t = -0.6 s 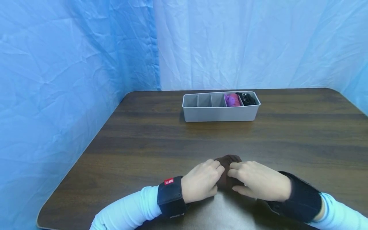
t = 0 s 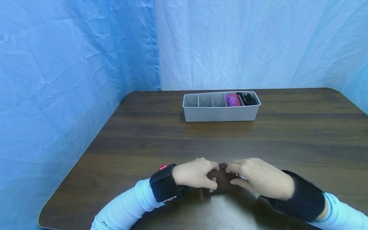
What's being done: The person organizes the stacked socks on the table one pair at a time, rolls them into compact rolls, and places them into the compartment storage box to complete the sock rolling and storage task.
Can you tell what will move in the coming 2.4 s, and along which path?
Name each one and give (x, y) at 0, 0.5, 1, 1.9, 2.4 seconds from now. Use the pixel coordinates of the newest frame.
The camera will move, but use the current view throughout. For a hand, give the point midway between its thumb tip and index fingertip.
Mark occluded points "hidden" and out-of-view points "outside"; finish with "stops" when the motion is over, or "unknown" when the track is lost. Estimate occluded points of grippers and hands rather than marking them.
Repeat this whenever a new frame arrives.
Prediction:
brown pair of socks: hidden (219, 178) (216, 175) (220, 169) (219, 164)

